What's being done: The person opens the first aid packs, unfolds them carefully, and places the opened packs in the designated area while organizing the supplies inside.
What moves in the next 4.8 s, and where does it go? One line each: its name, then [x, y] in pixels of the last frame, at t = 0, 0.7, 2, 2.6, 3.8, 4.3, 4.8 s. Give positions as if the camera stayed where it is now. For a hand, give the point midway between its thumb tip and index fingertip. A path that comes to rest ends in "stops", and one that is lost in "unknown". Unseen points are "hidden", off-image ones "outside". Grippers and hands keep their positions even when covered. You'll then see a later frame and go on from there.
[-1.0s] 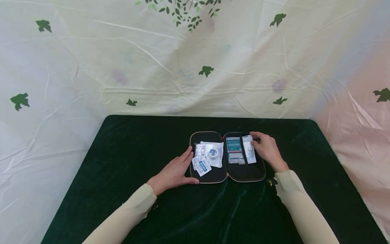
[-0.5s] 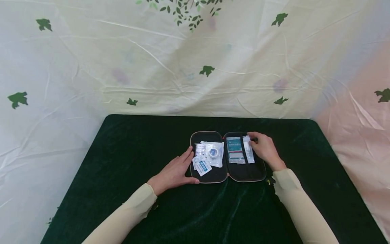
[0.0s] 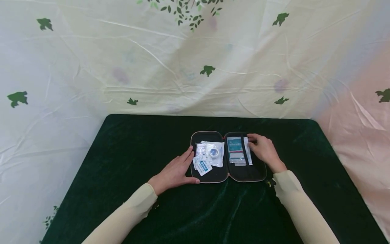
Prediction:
white adhesive bandage strip: [244, 151] [239, 151] [236, 152] stops
alcohol wipe sachet with blue label: [204, 167] [204, 167] [204, 167] [204, 167] [205, 165] [215, 161] [230, 160]
right hand: [249, 139] [246, 138] [243, 139] [220, 152] [209, 160] [219, 159] [235, 157]

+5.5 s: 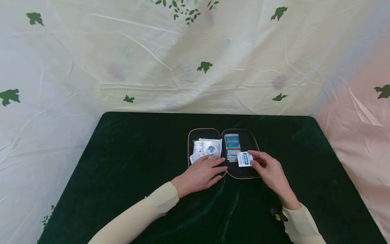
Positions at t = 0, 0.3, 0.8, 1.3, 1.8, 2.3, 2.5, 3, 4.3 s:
alcohol wipe sachet with blue label: [245, 159] [253, 160] [255, 164] [252, 167] [247, 168] [244, 169] [244, 169] [243, 169] [240, 170]
right hand: [251, 156] [259, 157] [261, 160] [256, 163] [253, 164] [249, 164] [249, 164] [249, 164] [248, 158]

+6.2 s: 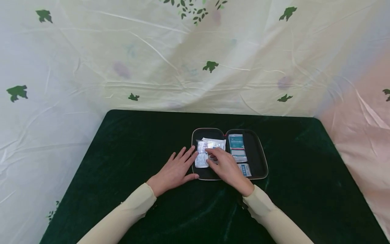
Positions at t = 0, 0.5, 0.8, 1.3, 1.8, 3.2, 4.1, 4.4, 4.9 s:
white wipe sachet with small print: [202, 160] [203, 160] [213, 159] [227, 160] [244, 160] [259, 166] [255, 168] [250, 168] [245, 169]
right hand: [206, 156] [208, 155] [217, 154] [231, 154] [251, 154] [265, 160] [257, 162] [255, 163] [254, 163]

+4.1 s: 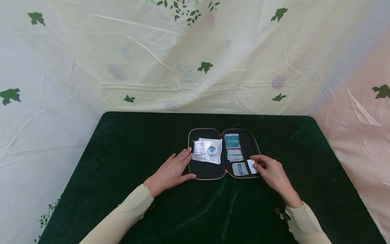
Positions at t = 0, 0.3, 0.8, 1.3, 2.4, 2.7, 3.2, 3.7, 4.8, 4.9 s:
white wipe sachet with small print: [250, 167] [246, 167] [241, 168] stops
tape roll in clear wrapper: [212, 150] [212, 150] [212, 150] [212, 150] [212, 150] [212, 150] [212, 150] [215, 151] [237, 148] [237, 148]
right hand: [253, 161] [251, 161] [249, 162] [247, 160] [229, 148] [219, 148] [213, 152] [216, 153] [239, 150] [239, 151]

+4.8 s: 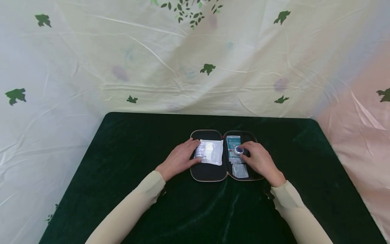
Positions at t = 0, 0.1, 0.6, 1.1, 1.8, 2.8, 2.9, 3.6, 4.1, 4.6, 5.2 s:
wrapped gauze bandage roll: [200, 150] [200, 150] [209, 145] [230, 140] stops
white gauze pad packet: [210, 152] [210, 152] [210, 152] [210, 152] [210, 152] [210, 152] [210, 152] [210, 152] [203, 153] [204, 152] [210, 140]
left hand: [201, 151] [202, 151] [211, 147] [231, 141] [232, 142] [207, 144] [203, 146] [196, 161] [196, 163] [196, 163] [200, 159]
right hand: [241, 152] [240, 152] [254, 152] [256, 156] [255, 157] [238, 143] [233, 141] [209, 139] [206, 143] [208, 141] [217, 129]

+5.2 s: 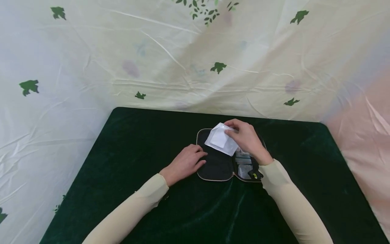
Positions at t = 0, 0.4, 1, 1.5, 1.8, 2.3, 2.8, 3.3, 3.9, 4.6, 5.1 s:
white gauze pad packet: [222, 139] [223, 138] [217, 143] [216, 146] [216, 148] [216, 150] [214, 159] [215, 163] stops
right hand: [226, 128] [226, 128] [220, 131] [216, 134] [214, 136] [212, 138] [210, 148] [211, 152] [213, 152] [217, 155] [220, 152]

